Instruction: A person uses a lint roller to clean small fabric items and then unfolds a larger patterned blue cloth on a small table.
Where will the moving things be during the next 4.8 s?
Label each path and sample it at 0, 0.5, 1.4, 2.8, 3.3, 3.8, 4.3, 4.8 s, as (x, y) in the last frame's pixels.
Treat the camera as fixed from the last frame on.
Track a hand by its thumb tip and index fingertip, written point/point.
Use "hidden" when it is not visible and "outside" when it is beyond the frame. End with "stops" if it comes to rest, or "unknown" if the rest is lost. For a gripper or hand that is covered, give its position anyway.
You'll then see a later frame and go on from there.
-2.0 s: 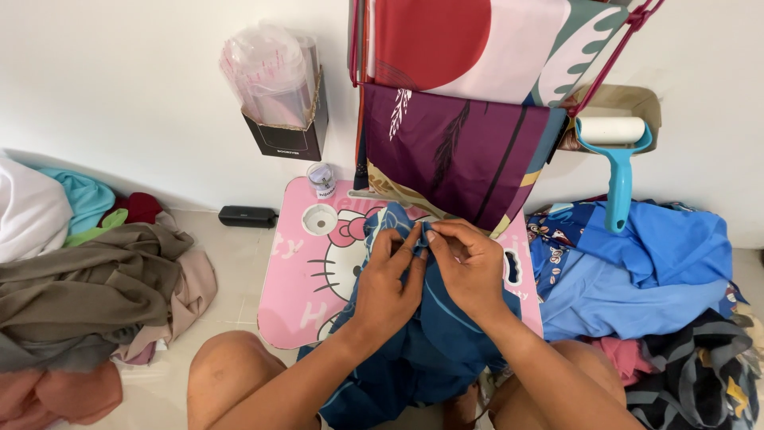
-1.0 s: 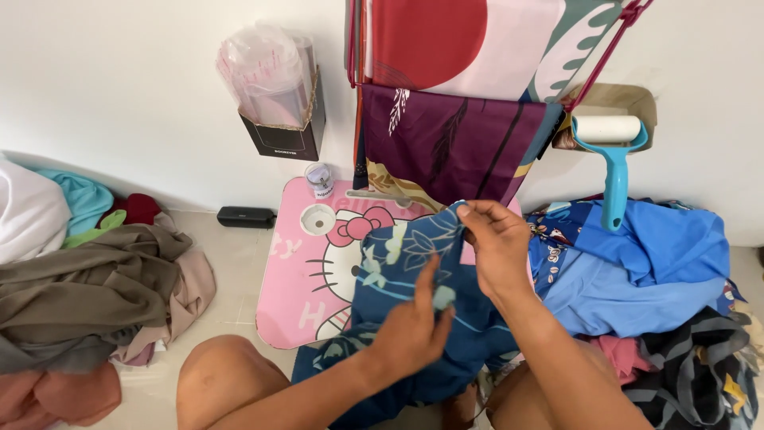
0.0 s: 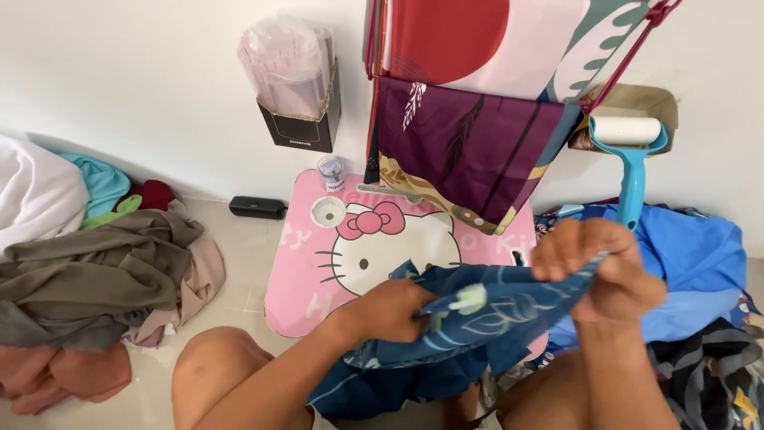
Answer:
blue floral patterned cloth: (460, 325) (496, 322) (492, 303) (445, 298) (438, 297) (440, 303) stops
left hand: (416, 321)/(421, 316) (362, 288)/(372, 287) (300, 245)/(316, 227) (231, 215)/(234, 196) (187, 207)/(192, 194) (212, 224)/(218, 218) (208, 219)/(226, 210) (240, 232)/(240, 218)
right hand: (605, 268)/(589, 263) outside outside (724, 216)/(725, 214) (733, 218)/(736, 218) (706, 222)/(706, 223) (698, 225)/(709, 222) (711, 226)/(721, 225)

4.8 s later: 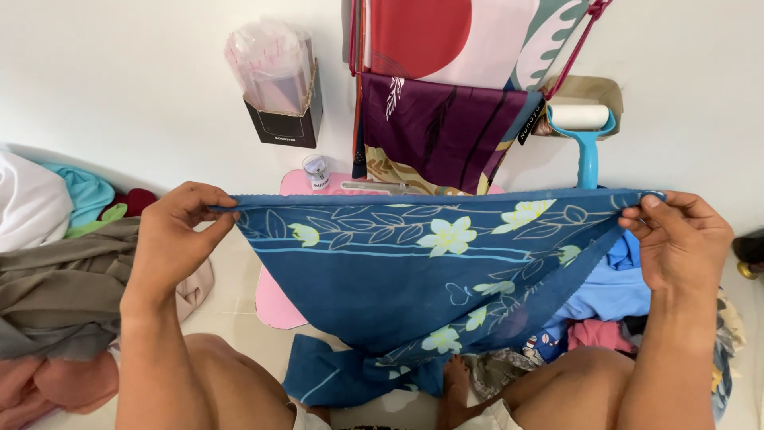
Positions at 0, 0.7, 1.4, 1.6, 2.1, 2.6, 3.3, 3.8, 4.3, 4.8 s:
left hand: (233, 221)/(232, 207) (223, 215)/(223, 202) (213, 209)/(207, 183) (207, 201)/(200, 184) (204, 196)/(200, 182) (207, 196)/(205, 186) (209, 196)/(206, 185) (207, 196)/(201, 182) stops

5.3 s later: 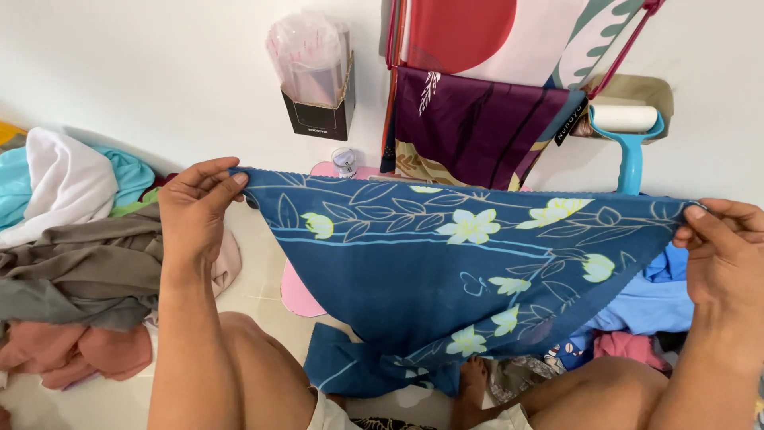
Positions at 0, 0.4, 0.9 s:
right hand: (701, 209)/(713, 204) (701, 208)/(715, 204) (686, 203)/(699, 199)

